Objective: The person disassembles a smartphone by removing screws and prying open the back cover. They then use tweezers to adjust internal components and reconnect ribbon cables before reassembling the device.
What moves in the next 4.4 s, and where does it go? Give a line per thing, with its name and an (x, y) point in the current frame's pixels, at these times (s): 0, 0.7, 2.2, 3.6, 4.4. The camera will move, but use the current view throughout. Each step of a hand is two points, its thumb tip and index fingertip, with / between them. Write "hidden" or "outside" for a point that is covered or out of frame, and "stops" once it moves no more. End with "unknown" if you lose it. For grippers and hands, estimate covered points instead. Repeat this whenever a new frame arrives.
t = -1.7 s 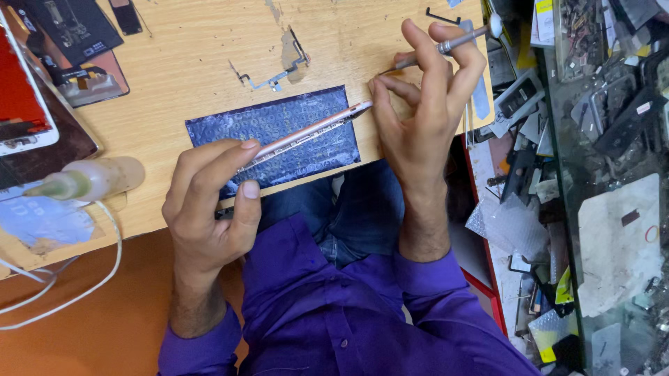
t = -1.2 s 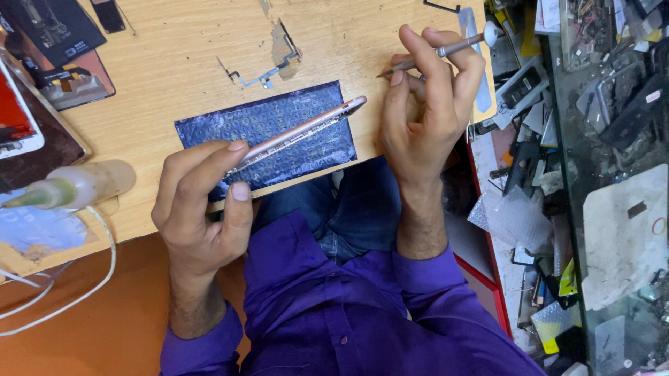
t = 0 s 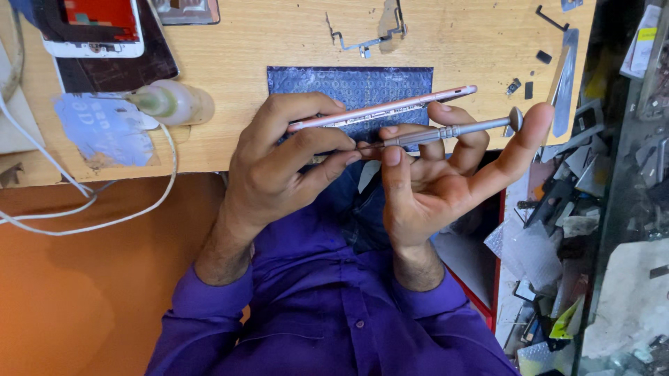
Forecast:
silver precision screwdriver: (439, 134) (439, 135) (379, 122) (382, 119) (368, 124)
left hand: (358, 158)/(344, 140) (359, 155)/(341, 140) (310, 138)/(329, 104) (315, 131)/(327, 101) (316, 138)/(326, 105)
right hand: (396, 145)/(533, 138) (396, 144)/(531, 138) (355, 129)/(448, 121) (354, 130)/(445, 118) (348, 132)/(417, 121)

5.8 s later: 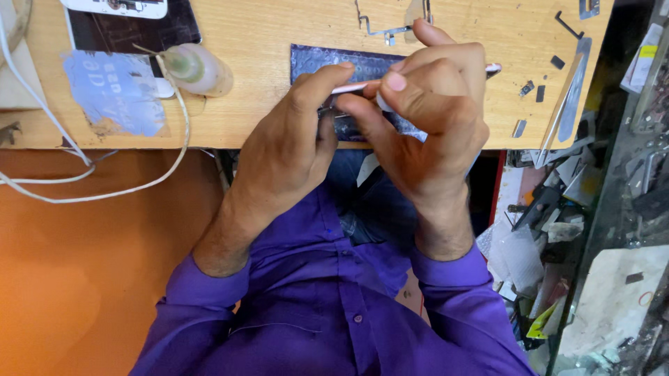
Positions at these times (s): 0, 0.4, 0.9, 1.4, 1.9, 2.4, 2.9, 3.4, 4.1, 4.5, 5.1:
rose-gold phone back housing: (392, 86) (401, 87) (460, 87) (395, 98) (409, 104) (416, 100) (394, 95) (407, 94) (407, 92) (408, 92) (409, 97)
silver precision screwdriver: (380, 101) (371, 105) (404, 83) (589, 21) (614, 9) (572, 42) (588, 80) (447, 127) (443, 128) (441, 131) (453, 122)
left hand: (330, 118)/(332, 75) (333, 119)/(340, 67) (343, 131)/(339, 87) (330, 120)/(335, 83) (345, 123)/(351, 100) (343, 122)/(347, 99) (364, 138)/(361, 131) (372, 143)/(364, 122) (367, 133)/(365, 120) (366, 134)/(363, 119) (325, 129)/(340, 84)
right hand: (337, 97)/(389, 78) (347, 102)/(382, 86) (372, 130)/(395, 117) (554, 25)/outside (578, 13)/outside (547, 50)/(596, 8) (567, 75)/(646, 55) (411, 134)/(489, 110) (407, 131)/(482, 108) (405, 133)/(484, 114) (409, 126)/(533, 125)

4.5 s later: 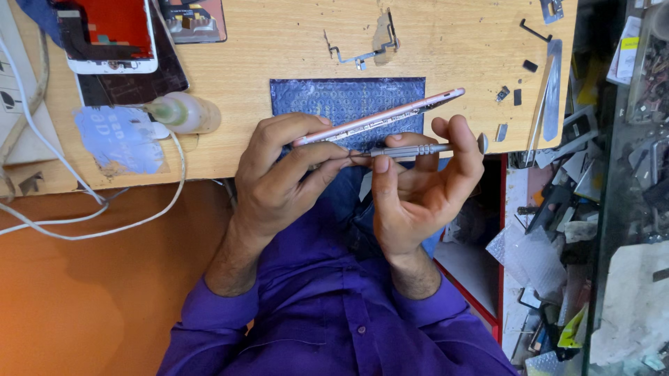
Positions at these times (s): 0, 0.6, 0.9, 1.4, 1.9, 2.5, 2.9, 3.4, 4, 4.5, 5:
rose-gold phone back housing: (378, 118) (377, 123) (378, 121) (381, 118) (379, 120) (366, 120) (365, 113) (366, 115) (364, 121) (427, 181) (345, 126)
silver precision screwdriver: (416, 150) (424, 141) (378, 146) (367, 146) (344, 155) hidden hidden hidden (437, 161) (427, 207) hidden
left hand: (346, 159)/(337, 147) (308, 158)/(307, 120) (308, 159)/(319, 119) (308, 158)/(312, 123) (306, 160)/(309, 123) (302, 167)/(290, 109) (303, 165)/(293, 104) (298, 163)/(285, 103) (318, 150)/(305, 110) (369, 221)/(356, 212) (350, 239)/(325, 230)
right hand: (384, 155)/(453, 132) (385, 149)/(499, 139) (345, 155)/(437, 147) (339, 154)/(420, 145) (336, 158)/(383, 158) (300, 134)/(312, 119) (299, 123)/(315, 119) (300, 133)/(304, 124) (451, 156)/(498, 135) (421, 246)/(440, 163) (350, 178)/(362, 71)

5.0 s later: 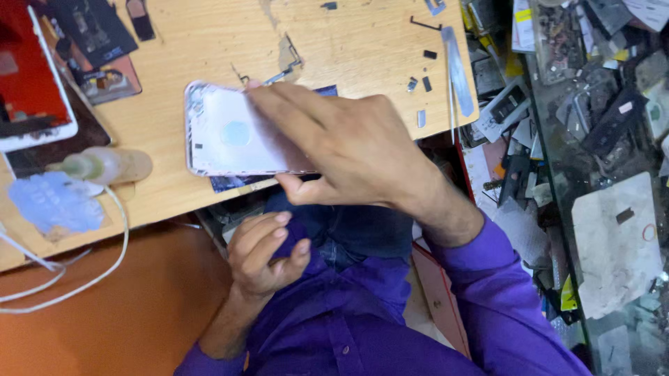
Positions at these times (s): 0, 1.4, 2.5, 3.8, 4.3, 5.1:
rose-gold phone back housing: (267, 131) (280, 121) (301, 169) (305, 143) (297, 148) (299, 152)
black charging port flex cable: (435, 5) hidden (338, 151) (285, 134) (285, 142) (293, 129)
dark blue rectangular work mat: (235, 183) (235, 183) (301, 107) (335, 157) stops
left hand: (310, 239)/(280, 232) (279, 159)/(240, 116) (322, 209)/(258, 162) (317, 223)/(269, 168) (248, 153)/(231, 121) (268, 141)/(247, 94)
right hand: (289, 178)/(264, 79) outside (358, 159)/(369, 143) (306, 129)/(306, 111) (307, 140)/(309, 121) (307, 107)/(305, 89)

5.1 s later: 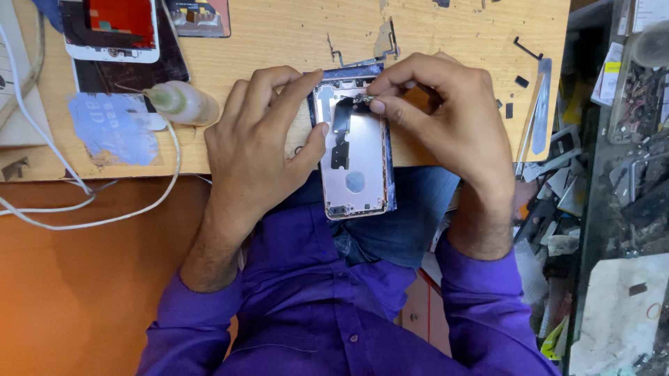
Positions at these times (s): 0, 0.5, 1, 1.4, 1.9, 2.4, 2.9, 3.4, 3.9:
black charging port flex cable: (343, 119) (331, 111) (329, 110) (329, 107) (330, 103) stops
left hand: (322, 129)/(316, 74) (320, 136)/(315, 72) (318, 138)/(323, 93) (327, 136)/(324, 95) (328, 132)/(328, 107) (320, 128)/(321, 107) (321, 126)/(325, 106) (318, 128)/(321, 91) (321, 128)/(321, 90)
right hand: (374, 103)/(379, 83) (349, 89)/(354, 72) (361, 94)/(358, 82) (357, 101)/(354, 85) (357, 103)/(353, 86) (360, 107)/(349, 87) stops

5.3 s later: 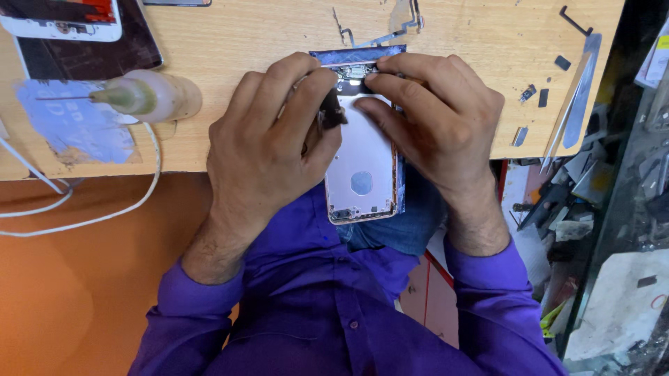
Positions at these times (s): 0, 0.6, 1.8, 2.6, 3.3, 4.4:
left hand: (327, 116)/(327, 78) (324, 117)/(327, 90) (328, 116)/(334, 73) (321, 121)/(324, 84) (322, 122)/(324, 86) (331, 131)/(331, 90)
right hand: (367, 101)/(379, 82) (370, 92)/(372, 78) (373, 93)/(366, 72) (364, 79)/(365, 70) (374, 68)/(373, 59) (370, 81)/(371, 68)

